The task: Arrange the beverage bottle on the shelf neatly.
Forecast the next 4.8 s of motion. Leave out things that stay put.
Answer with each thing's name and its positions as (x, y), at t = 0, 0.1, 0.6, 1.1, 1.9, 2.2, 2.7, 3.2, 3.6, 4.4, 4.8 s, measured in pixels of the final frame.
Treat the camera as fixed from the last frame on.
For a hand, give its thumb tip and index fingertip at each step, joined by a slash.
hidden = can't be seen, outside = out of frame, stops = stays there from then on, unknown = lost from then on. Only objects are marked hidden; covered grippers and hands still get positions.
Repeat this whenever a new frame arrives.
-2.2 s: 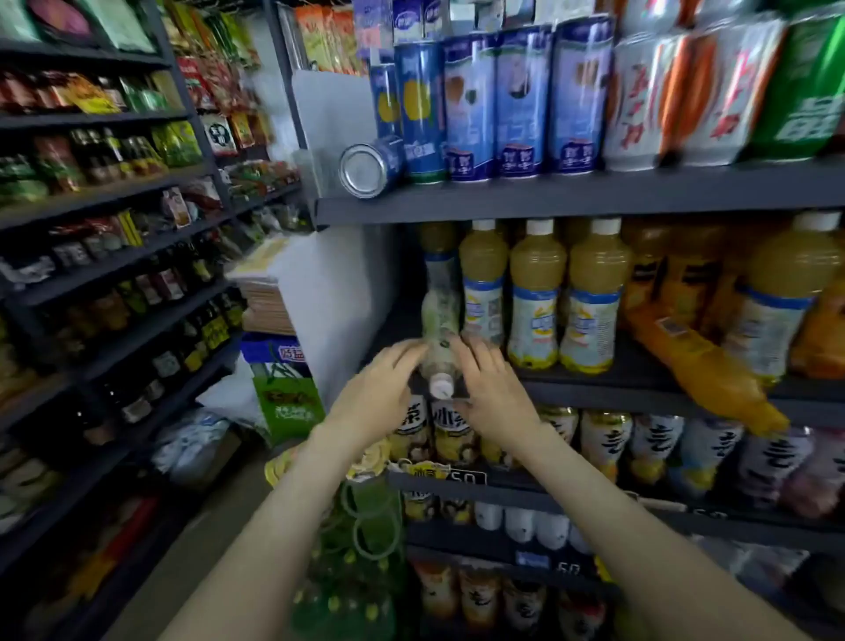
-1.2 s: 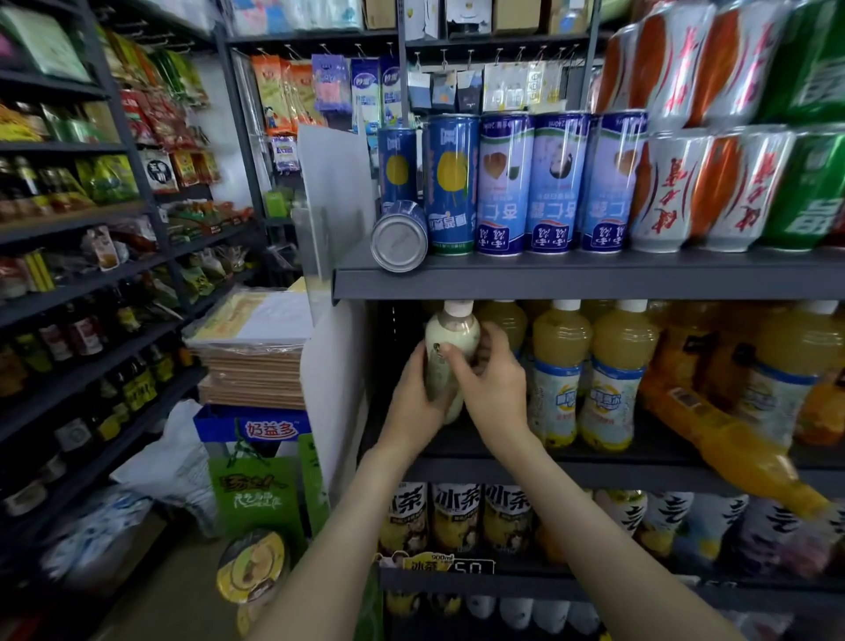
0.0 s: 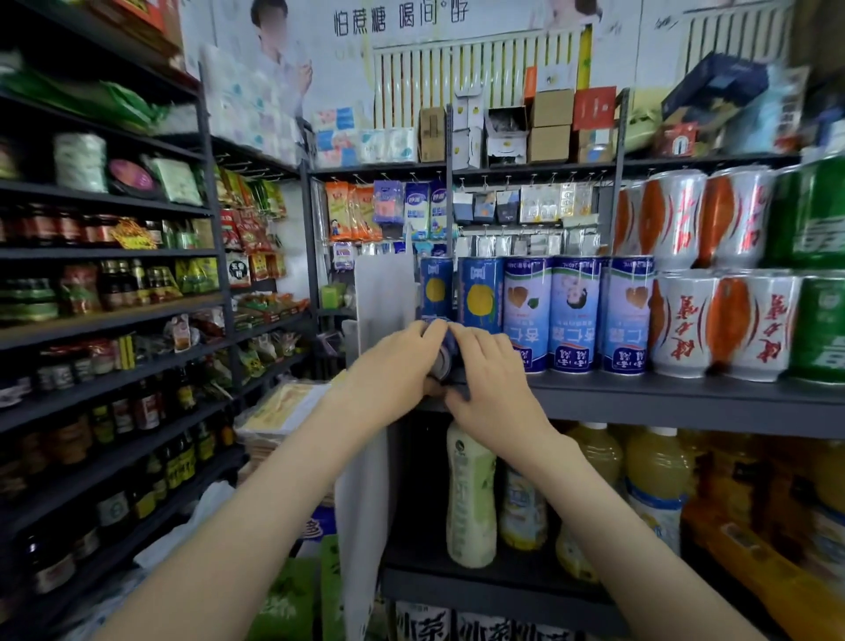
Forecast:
blue can with yellow fruit picture: (442, 354) (439, 350) (423, 318) (441, 307) (461, 315) (461, 315) (461, 315) hidden hidden hidden hidden
orange juice bottle with yellow cap: (766, 571) (766, 571) (766, 571) (766, 571) (777, 580) (814, 553) (735, 506) (724, 510) stops
left hand: (435, 381)/(441, 325) (440, 366)/(442, 314) (428, 289)/(417, 262) (463, 307)/(424, 259) outside/(832, 592) outside/(830, 500) (768, 522)/(708, 464) outside/(798, 528) outside outside outside
right hand: (455, 391)/(449, 329) (448, 379)/(444, 323) (412, 312)/(440, 281) (503, 387)/(513, 341) outside (813, 598)/(809, 536) (754, 530)/(755, 522) outside outside outside outside

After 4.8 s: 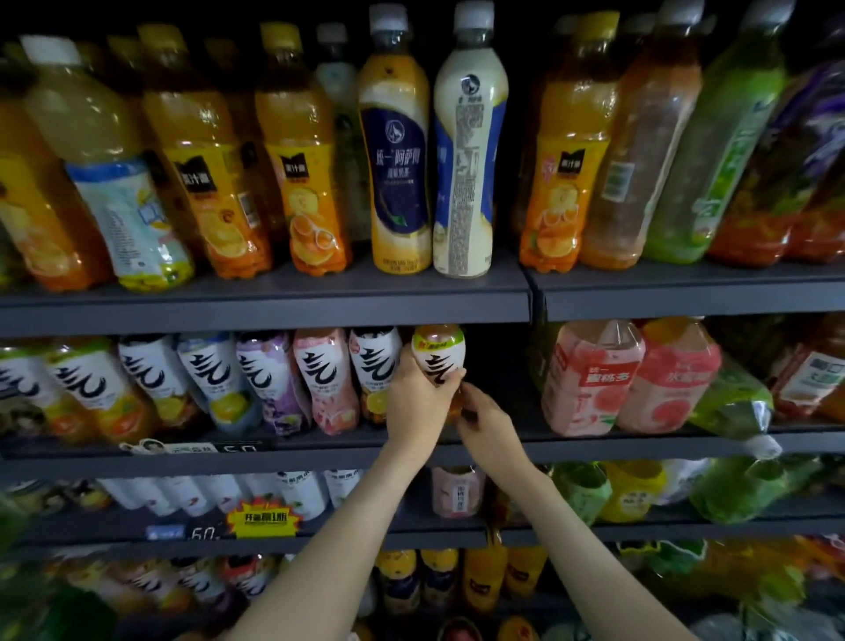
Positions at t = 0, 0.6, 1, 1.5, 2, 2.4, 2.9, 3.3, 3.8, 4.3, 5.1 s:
wide green drink bottle: (733, 400) (733, 400) (733, 400) (784, 385) (742, 361) (720, 363) (717, 380) stops
left hand: (462, 370)/(421, 349) (620, 449)/(584, 403) (761, 444)/(736, 387) (801, 414)/(764, 348) (760, 375)/(727, 329) (754, 405)/(714, 357) outside outside outside outside outside
right hand: (459, 415)/(458, 381) (705, 469)/(718, 455) (753, 445)/(771, 429) (844, 374)/outside (763, 374)/(780, 327) (738, 380)/(767, 344) outside outside outside outside outside

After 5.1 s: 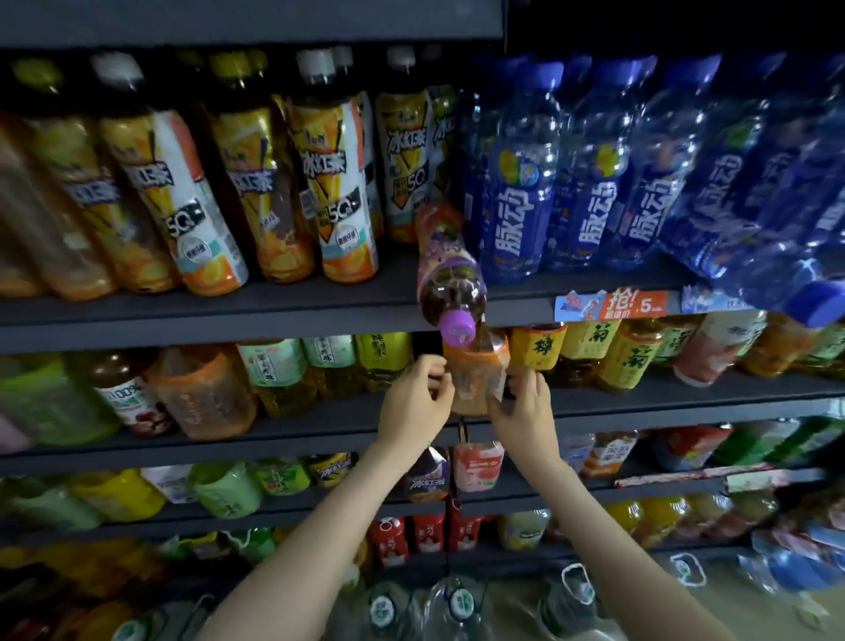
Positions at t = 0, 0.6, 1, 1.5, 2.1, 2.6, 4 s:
iced tea bottle with purple cap: (448, 271) (446, 265) (435, 170) (404, 171) (399, 196) (399, 196) hidden
blue sports drink bottle: (753, 271) (753, 271) (753, 271) (753, 271) (753, 271) (766, 262) outside
left hand: (448, 375)/(441, 358) (437, 323)/(424, 252) (418, 177)/(394, 142) (416, 236)/(381, 178) (636, 279)/(626, 238) (713, 322)/(747, 224) (788, 246)/(800, 189)
right hand: (494, 398)/(506, 377) (456, 330)/(467, 250) (424, 198)/(451, 157) (397, 185)/(431, 142) (726, 233)/(747, 183) (772, 314)/(783, 242) (829, 220)/(819, 192)

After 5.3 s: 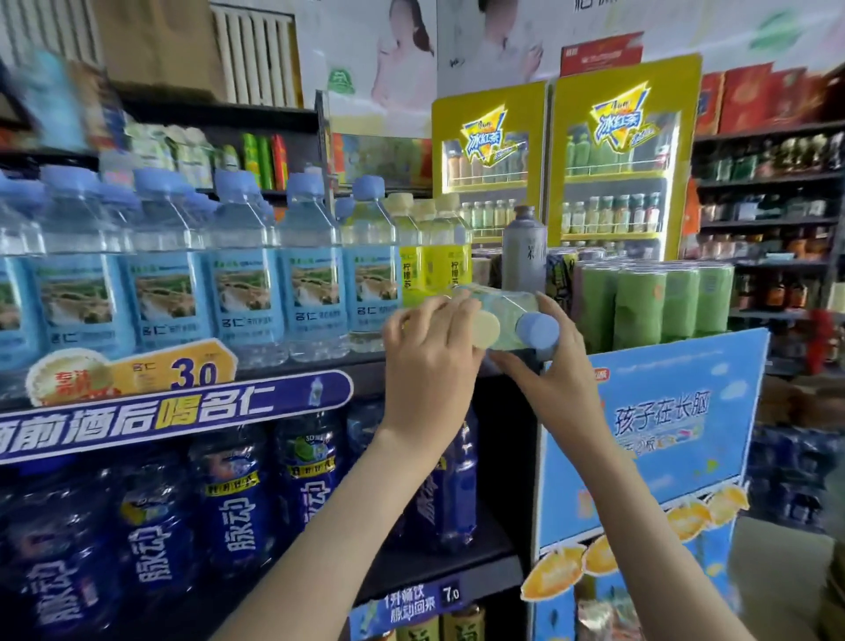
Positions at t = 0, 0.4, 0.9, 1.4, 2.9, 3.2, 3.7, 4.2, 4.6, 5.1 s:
yellow-label soda water bottle: (469, 324) (454, 261) (439, 268) (431, 276) hidden hidden hidden hidden hidden hidden
blue-label soda water bottle: (508, 320) (520, 316) (534, 299) (486, 260) hidden hidden hidden hidden hidden hidden
left hand: (471, 341)/(461, 301) (471, 182)/(438, 159) (467, 221)/(434, 166) (448, 245)/(433, 177) outside unknown
right hand: (491, 354)/(534, 294) (486, 354)/(510, 274) (495, 330)/(519, 267) (476, 240)/(490, 222) outside outside unknown

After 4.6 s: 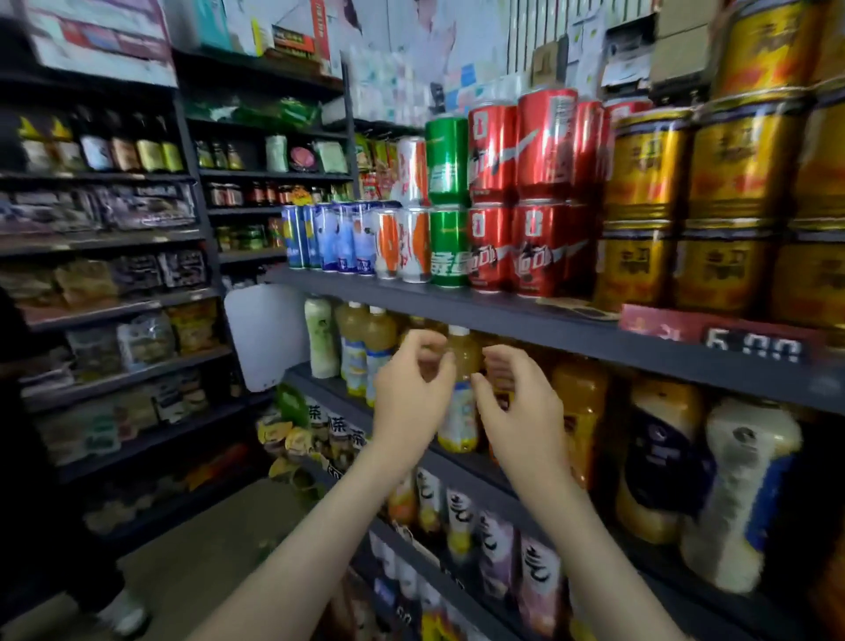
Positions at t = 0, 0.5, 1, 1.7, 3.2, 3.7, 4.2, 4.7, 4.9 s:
pale green milk tea bottle: (321, 336) (321, 336) (321, 336) (324, 334) (335, 405) (538, 558) outside (653, 540) (614, 480)
yellow drink bottle with white cap and blue label: (459, 390) (459, 390) (472, 390) (329, 365) (331, 336) stops
orange juice bottle with yellow cap: (581, 416) (581, 416) (581, 416) (581, 416) (581, 416) (581, 416) (575, 412) (555, 424) (516, 427)
left hand: (450, 351)/(448, 342) (424, 384)/(422, 365) (441, 423)/(455, 389) (330, 336)/(323, 328) (330, 420)/(336, 390) (506, 567)/(548, 502) (578, 443)/(546, 407) (567, 453)/(536, 411) (520, 458)/(498, 413)
right hand: (475, 372)/(480, 348) (435, 393)/(457, 373) (444, 406)/(474, 402) (308, 379)/(317, 368) (318, 404)/(347, 388) (520, 555)/(552, 539) outside/(731, 638) (620, 548)/(662, 531) (583, 489)/(622, 472)

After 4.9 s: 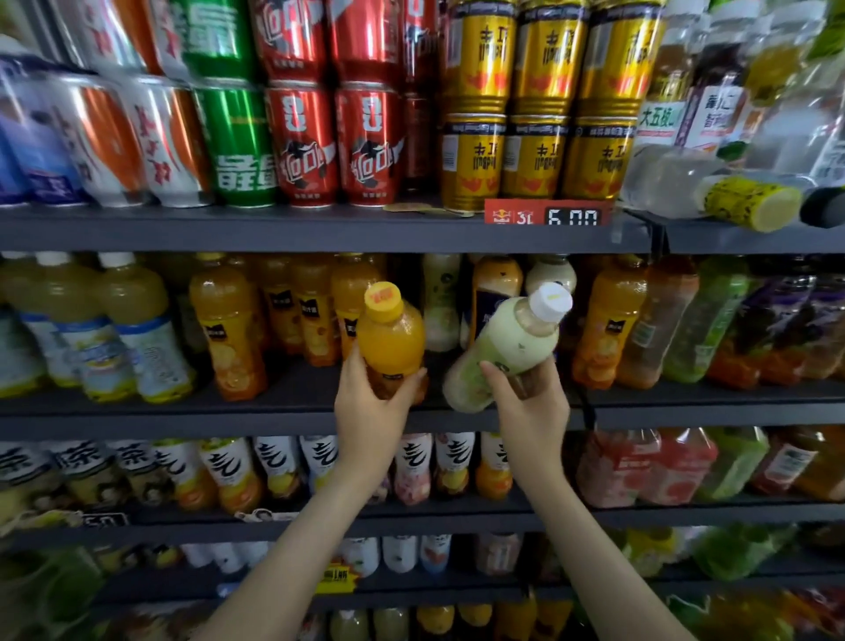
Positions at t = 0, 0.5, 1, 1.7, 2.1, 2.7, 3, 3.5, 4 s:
pale green milk tea bottle: (506, 349) (437, 325) stops
orange juice bottle with yellow cap: (392, 344) (329, 345) (307, 379) (277, 327) stops
orange juice bottle with yellow cap: (609, 322) (609, 322) (609, 322) (609, 322) (609, 322) (609, 322) (610, 319) (608, 318) (520, 337)
left hand: (422, 368)/(376, 337) (344, 366)/(317, 328) (316, 379)/(304, 370) (216, 353)/(200, 320) (251, 363)/(221, 332) (569, 373)/(566, 359) (571, 376)/(570, 364) (520, 371)/(521, 363) (314, 359)/(307, 345)
right hand: (486, 367)/(510, 340) (423, 323)/(452, 313) (312, 378)/(337, 368) (255, 325)/(294, 319) (289, 356)/(316, 331) (617, 368)/(643, 354) (593, 345)/(637, 326) (583, 344)/(626, 330) (470, 365)/(502, 366)

